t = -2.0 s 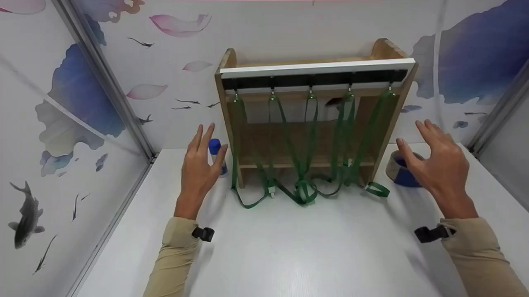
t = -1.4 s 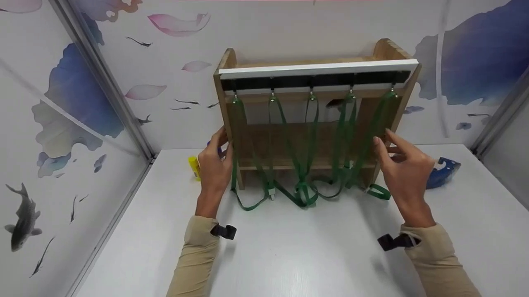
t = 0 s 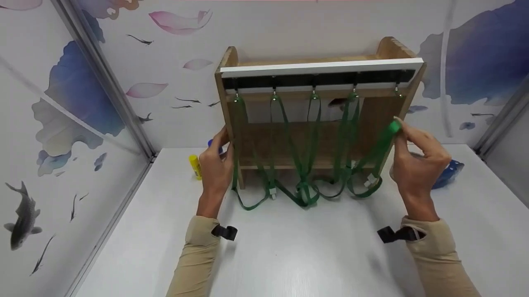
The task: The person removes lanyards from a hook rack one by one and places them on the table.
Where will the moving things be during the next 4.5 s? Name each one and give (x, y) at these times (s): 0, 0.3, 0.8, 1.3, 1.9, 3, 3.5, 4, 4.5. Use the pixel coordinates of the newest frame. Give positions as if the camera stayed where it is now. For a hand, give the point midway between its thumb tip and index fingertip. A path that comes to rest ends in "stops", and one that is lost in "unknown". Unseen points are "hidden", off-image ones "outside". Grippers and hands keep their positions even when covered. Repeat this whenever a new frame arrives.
green lanyard: (376, 157) (378, 162) (374, 168) (397, 197) (400, 205) (402, 203) (409, 209) stops
right hand: (401, 125) (401, 127) (392, 133) (416, 161) (412, 186) (390, 205) (389, 187) (356, 151) (344, 146)

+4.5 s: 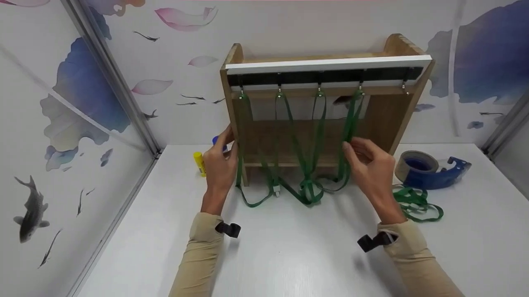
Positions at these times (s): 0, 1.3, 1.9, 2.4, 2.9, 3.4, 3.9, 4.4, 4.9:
green lanyard: (347, 144) (351, 170) (353, 169) (355, 189) (353, 208) (351, 205) (347, 196) (355, 198) (355, 198)
right hand: (349, 144) (370, 135) (369, 139) (370, 158) (358, 197) (340, 226) (344, 201) (349, 185) (329, 158)

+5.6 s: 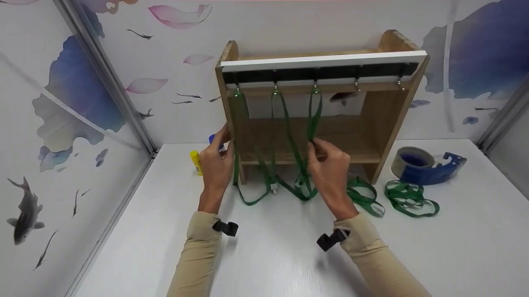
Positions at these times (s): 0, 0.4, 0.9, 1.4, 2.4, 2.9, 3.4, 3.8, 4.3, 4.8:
green lanyard: (312, 142) (315, 141) (323, 178) (331, 180) (323, 220) (322, 210) (315, 207) stops
green lanyard: (283, 148) (283, 148) (283, 148) (283, 148) (283, 148) (283, 148) (283, 148) (283, 148) (283, 148) (274, 140)
right hand: (312, 144) (326, 137) (334, 153) (342, 156) (330, 201) (324, 191) (337, 176) (344, 157) (283, 148) (276, 144)

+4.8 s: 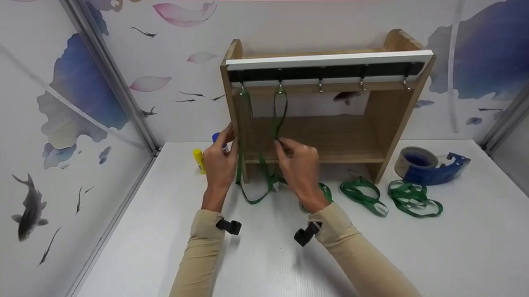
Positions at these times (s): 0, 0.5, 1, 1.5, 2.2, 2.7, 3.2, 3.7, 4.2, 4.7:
green lanyard: (279, 139) (283, 144) (281, 191) (277, 195) (280, 195) (279, 203) stops
right hand: (279, 143) (291, 130) (290, 162) (282, 165) (291, 175) (281, 220) (281, 216) (313, 187) (409, 135) (395, 139)

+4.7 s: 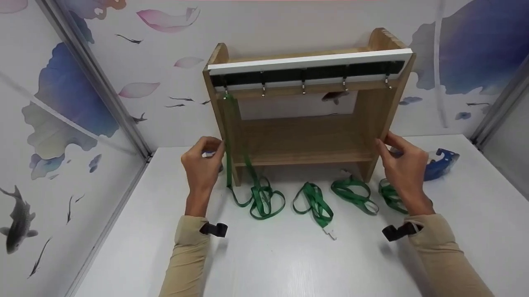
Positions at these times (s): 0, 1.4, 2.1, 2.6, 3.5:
green lanyard: (236, 152) (240, 141) (243, 151) (290, 173) (284, 196)
left hand: (229, 143) (247, 145) (245, 133) (283, 153) (279, 171)

